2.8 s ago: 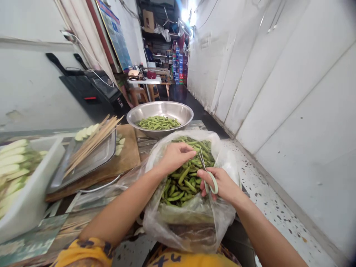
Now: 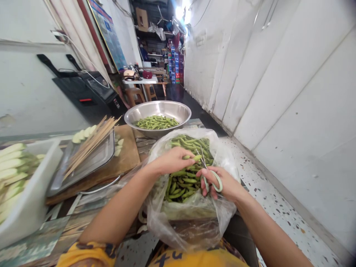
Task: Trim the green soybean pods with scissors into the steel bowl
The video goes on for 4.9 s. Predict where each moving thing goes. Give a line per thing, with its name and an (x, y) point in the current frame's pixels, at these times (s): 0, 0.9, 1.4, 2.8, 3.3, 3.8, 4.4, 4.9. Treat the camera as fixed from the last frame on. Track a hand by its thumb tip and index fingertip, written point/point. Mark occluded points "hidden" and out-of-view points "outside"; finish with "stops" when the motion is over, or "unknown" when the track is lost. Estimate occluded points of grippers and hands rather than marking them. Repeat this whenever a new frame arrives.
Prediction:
green soybean pod: (194, 158) (194, 149) (186, 144) hidden hidden hidden hidden hidden
left hand: (197, 162)/(192, 168) (199, 150)/(194, 154) (188, 147)/(189, 147) (199, 159)/(193, 164) (199, 154)/(196, 156) (194, 150)/(192, 151) (188, 147)/(191, 143) (195, 159)/(197, 157)
right hand: (200, 169)/(200, 179) (199, 167)/(201, 179) (201, 167)/(201, 177) (196, 171)/(202, 179) (198, 169)/(202, 179) (199, 167)/(200, 178) (206, 163)/(201, 173) (201, 165)/(200, 175)

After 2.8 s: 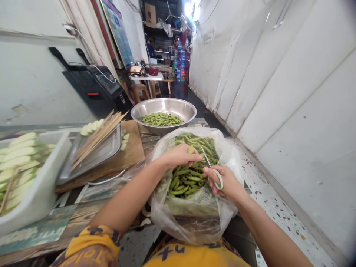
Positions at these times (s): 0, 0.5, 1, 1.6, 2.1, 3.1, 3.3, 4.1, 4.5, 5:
scissors with pale green handles: (211, 169) (211, 168) (211, 169) (217, 167) (214, 167) (213, 165) (213, 166) (217, 166) (220, 170) (215, 169)
green soybean pod: hidden hidden hidden hidden (198, 154) (200, 144) (206, 148) (183, 125) hidden hidden
left hand: (204, 158)/(197, 162) (205, 153)/(201, 154) (200, 148)/(197, 150) (193, 146)/(196, 142) (200, 157)/(202, 155) (202, 151)/(200, 150) (205, 147)/(201, 146) (182, 125)/(178, 124) (186, 123)/(185, 118) (206, 148)/(205, 151)
right hand: (200, 169)/(205, 178) (203, 167)/(206, 178) (204, 166)/(204, 177) (211, 162)/(205, 172) (206, 164)/(204, 174) (206, 164)/(203, 174) (207, 163)/(202, 173) (210, 162)/(204, 172) (215, 164)/(207, 174) (209, 163)/(204, 173)

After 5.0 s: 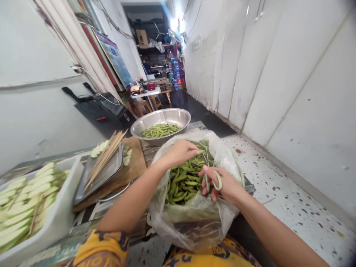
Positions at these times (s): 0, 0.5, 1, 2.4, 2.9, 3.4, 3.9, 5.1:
clear plastic bag of soybean pods: (192, 188) (192, 188) (192, 188) (192, 188) (192, 188) (192, 188) (192, 188) (192, 178)
left hand: (199, 151)/(200, 154) (199, 157)/(198, 158) (200, 152)/(195, 153) (192, 153)/(190, 152) (194, 155)/(194, 156) (196, 151)/(194, 152) (199, 151)/(196, 154) (179, 140)/(176, 138)

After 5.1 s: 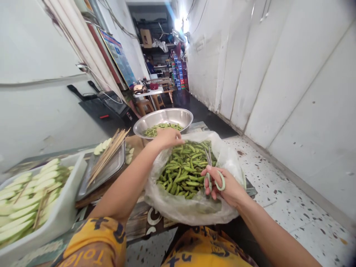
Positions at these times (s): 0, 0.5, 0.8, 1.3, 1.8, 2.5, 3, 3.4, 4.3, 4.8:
clear plastic bag of soybean pods: (193, 179) (193, 187) stops
left hand: (181, 141)/(178, 138) (189, 149)/(191, 152) (195, 154)/(197, 160) (196, 154)/(199, 158) (197, 151)/(198, 148) (201, 155)/(198, 157) (199, 154)/(199, 154) (196, 171)/(196, 168) (199, 155)/(199, 158) (200, 156)/(201, 156)
right hand: (205, 165)/(202, 176) (200, 168)/(200, 179) (200, 165)/(200, 175) (201, 165)/(203, 176) (198, 169)/(201, 179) (197, 173)/(203, 180) (200, 170)/(204, 180) (208, 163)/(205, 173) (200, 172)/(202, 180) (198, 173)/(203, 183)

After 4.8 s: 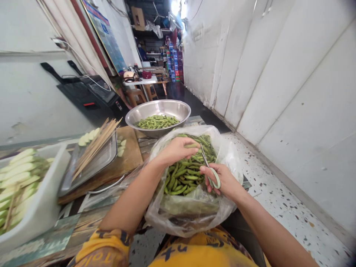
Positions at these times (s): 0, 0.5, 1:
left hand: (201, 150)/(201, 149) (198, 138)/(193, 143) (198, 143)/(196, 141)

